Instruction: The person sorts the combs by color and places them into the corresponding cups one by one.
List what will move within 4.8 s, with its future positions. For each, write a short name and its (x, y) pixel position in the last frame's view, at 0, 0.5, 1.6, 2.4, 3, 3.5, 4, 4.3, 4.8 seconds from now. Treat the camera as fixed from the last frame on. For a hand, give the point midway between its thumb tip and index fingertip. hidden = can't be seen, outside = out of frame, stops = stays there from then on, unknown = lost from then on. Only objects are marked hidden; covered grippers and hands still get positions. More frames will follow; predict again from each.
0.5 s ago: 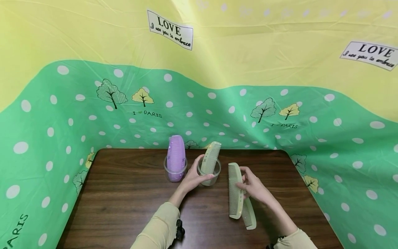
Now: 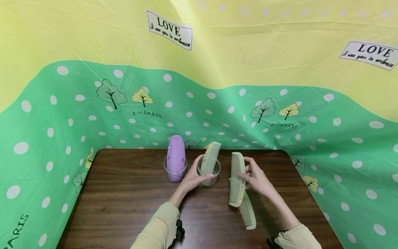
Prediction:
pale green comb: (237, 179) (238, 173) (228, 152) (220, 149) (218, 151) (215, 155) (213, 158) (212, 160) (211, 161)
right hand: (246, 167) (247, 160) (242, 142) (234, 141) (230, 143) (229, 147) (227, 151) (227, 154) (227, 156)

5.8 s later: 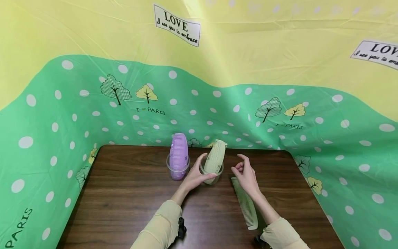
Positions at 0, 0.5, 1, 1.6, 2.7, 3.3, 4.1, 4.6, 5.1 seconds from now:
right hand: (242, 162) (248, 169) (253, 175) (251, 182) (249, 194) (250, 195) (251, 193) (251, 190) (252, 184)

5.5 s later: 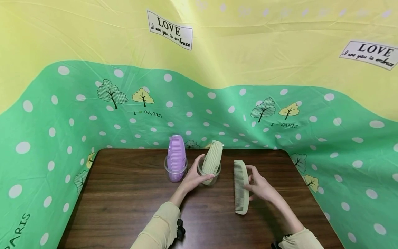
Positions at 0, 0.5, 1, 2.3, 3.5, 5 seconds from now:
pale green comb: (241, 187) (240, 178) (238, 169) (230, 149) (216, 153) (211, 160)
right hand: (250, 177) (252, 169) (250, 162) (244, 145) (231, 148) (226, 155)

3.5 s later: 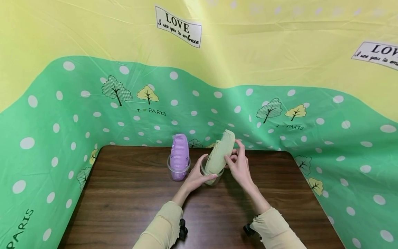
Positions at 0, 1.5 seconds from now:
pale green comb: (221, 153) (215, 160)
right hand: (236, 148) (231, 156)

